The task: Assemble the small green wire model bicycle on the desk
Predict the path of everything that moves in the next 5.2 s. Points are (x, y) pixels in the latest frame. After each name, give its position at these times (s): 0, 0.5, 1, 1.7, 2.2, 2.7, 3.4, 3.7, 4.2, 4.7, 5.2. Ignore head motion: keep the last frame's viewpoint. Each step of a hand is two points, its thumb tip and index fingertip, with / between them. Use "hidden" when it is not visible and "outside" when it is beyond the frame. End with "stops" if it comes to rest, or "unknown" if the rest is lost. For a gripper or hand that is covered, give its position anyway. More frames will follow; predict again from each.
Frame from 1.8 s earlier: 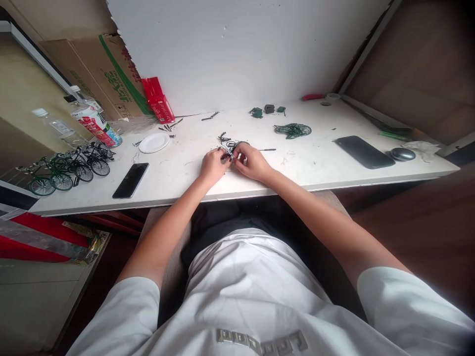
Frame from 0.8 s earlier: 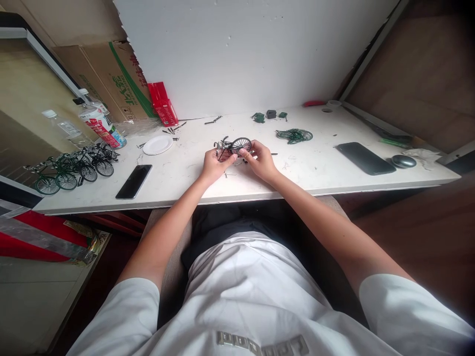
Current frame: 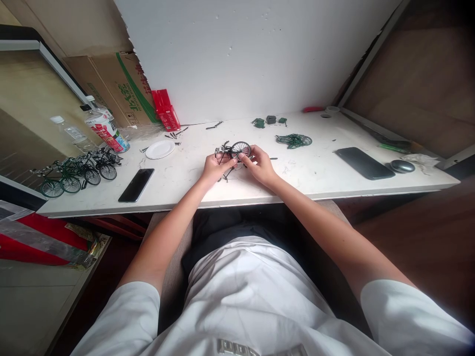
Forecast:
partly assembled green model bicycle: (233, 152) (234, 153) (232, 152) (229, 152) (218, 148) (218, 148) (219, 148) (220, 148) (222, 150) (225, 150) (231, 152)
left hand: (240, 160)/(235, 158) (241, 161)/(237, 158) (236, 155)/(234, 155) (235, 153)/(232, 154) (223, 147)/(221, 149) (225, 147)/(222, 150) (226, 147)/(223, 151) (226, 148)/(223, 151) (228, 148)/(225, 152) (231, 149)/(228, 151) (241, 151)/(238, 154)
right hand: (239, 154)/(243, 156) (243, 150)/(245, 157) (243, 149)/(245, 157) (244, 148)/(242, 155) (228, 179)/(224, 185) (226, 178)/(225, 179) (231, 177)/(231, 180) (233, 174)/(232, 176) (239, 171)/(238, 171) (235, 160)/(241, 158) (239, 148)/(243, 148)

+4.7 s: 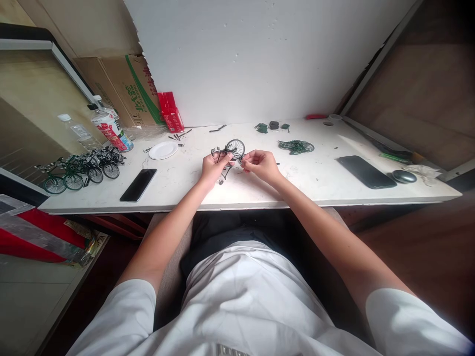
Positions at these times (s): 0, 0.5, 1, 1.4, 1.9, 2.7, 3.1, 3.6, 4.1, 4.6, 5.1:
partly assembled green model bicycle: (228, 153) (234, 156) (236, 157) (236, 157) (237, 157) (238, 155) (237, 153) (236, 154) stops
left hand: (235, 153)/(231, 155) (244, 155)/(241, 157) (245, 158)/(244, 159) (245, 158)/(244, 160) (245, 158)/(244, 160) (250, 159)/(245, 160) (249, 159)/(244, 156) (247, 160)/(243, 159) (246, 161)/(240, 160) stops
right hand: (238, 164)/(243, 162) (243, 153)/(246, 152) (244, 151)/(247, 151) (244, 150)/(247, 151) (245, 150)/(248, 152) (247, 152)/(250, 154) (246, 153)/(248, 153) (250, 149)/(254, 151) (247, 154)/(253, 149) (246, 156)/(247, 155) (244, 159)/(246, 161)

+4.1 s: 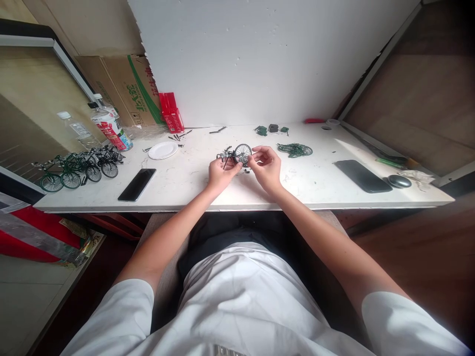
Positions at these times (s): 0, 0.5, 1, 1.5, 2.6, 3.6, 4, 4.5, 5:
right hand: (247, 156)/(253, 151) (246, 157)/(247, 157) (244, 161)/(246, 162) (245, 160)/(248, 164) (249, 159)/(251, 165) (247, 159)/(253, 164) (247, 158)/(251, 161) (250, 154)/(255, 168) (247, 156)/(251, 167)

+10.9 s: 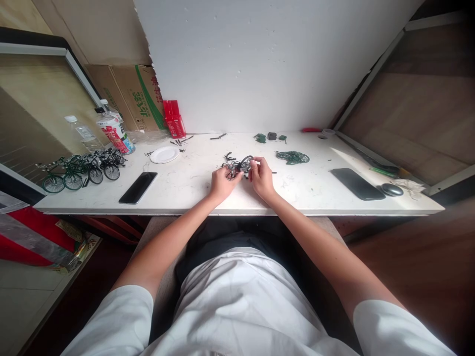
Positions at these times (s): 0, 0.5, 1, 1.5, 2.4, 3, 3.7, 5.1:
right hand: (253, 159)/(251, 162) (256, 158)/(253, 164) (254, 158)/(253, 167) (254, 158)/(251, 164) (253, 159)/(252, 166) (251, 160)/(251, 162) (251, 160)/(249, 176) (249, 161)/(250, 174)

